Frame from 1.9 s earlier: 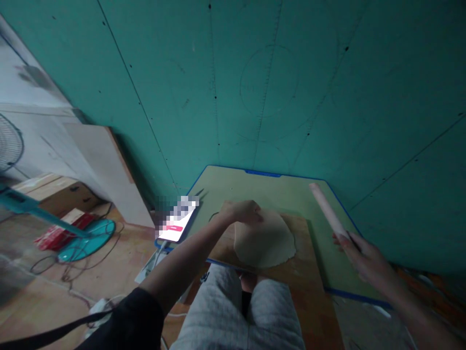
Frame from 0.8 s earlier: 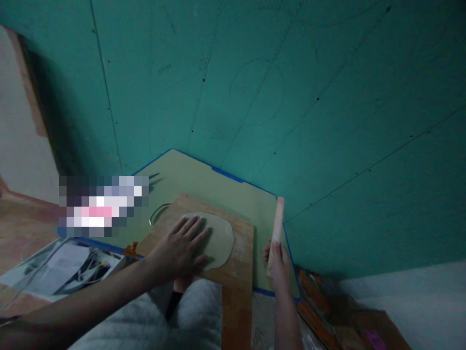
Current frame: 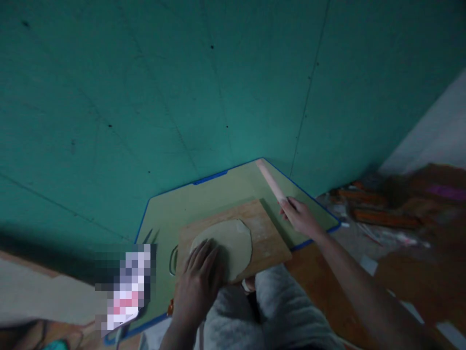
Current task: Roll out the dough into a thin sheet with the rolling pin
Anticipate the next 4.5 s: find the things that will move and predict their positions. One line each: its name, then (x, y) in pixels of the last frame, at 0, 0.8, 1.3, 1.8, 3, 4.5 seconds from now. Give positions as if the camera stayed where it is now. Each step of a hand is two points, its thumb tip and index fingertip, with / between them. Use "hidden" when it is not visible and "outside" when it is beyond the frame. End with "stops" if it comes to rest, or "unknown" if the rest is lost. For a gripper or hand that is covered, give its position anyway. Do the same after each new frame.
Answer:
wooden rolling pin: (277, 191) (278, 190) (279, 191) (278, 189) (257, 212) (250, 264)
left hand: (217, 265)/(221, 249) (218, 265)/(216, 246) (225, 284)/(229, 261) (202, 227)/(205, 234) (195, 245)/(190, 229) (252, 213)/(258, 209)
right hand: (280, 199)/(280, 208) (281, 201)/(281, 206) (281, 201)/(281, 205) (281, 201)/(281, 208) (264, 230)/(263, 227) (241, 301)/(260, 316)

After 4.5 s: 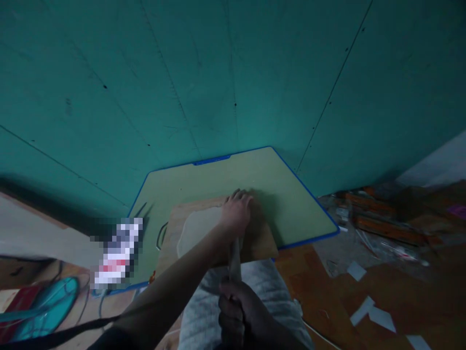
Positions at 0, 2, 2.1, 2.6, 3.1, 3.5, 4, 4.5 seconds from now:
wooden rolling pin: (234, 253) (226, 250) (225, 248) (237, 255) (236, 250) (247, 261) (246, 252) (253, 254)
left hand: (247, 204)/(254, 200) (241, 200)/(243, 198) (245, 199)/(247, 198) (259, 196)/(251, 195) (252, 195)/(252, 197) (267, 197)/(255, 194) (263, 197)/(262, 197) (269, 193)/(264, 197)

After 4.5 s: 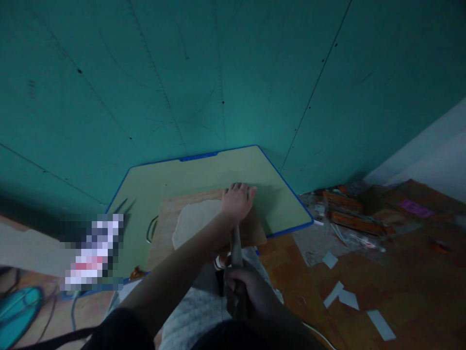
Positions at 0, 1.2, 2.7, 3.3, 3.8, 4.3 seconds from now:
wooden rolling pin: (236, 245) (210, 248) (216, 250) (181, 252) (191, 256) (218, 249)
left hand: (253, 189)/(248, 192) (218, 192)/(221, 195) (236, 204)/(227, 196) (186, 206)/(192, 201) (200, 287)/(207, 295) (221, 265)/(231, 274)
right hand: (223, 269)/(225, 267) (191, 276)/(207, 282) unknown

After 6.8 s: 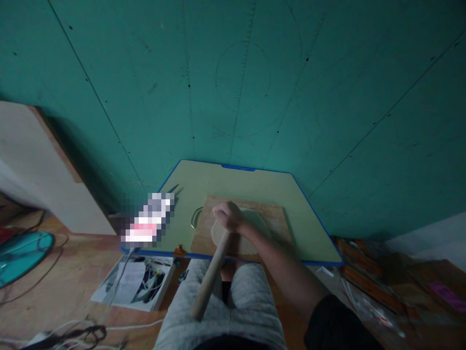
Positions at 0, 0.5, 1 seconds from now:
left hand: (239, 205)/(235, 206) (243, 203)/(239, 203) (209, 264)/(212, 256)

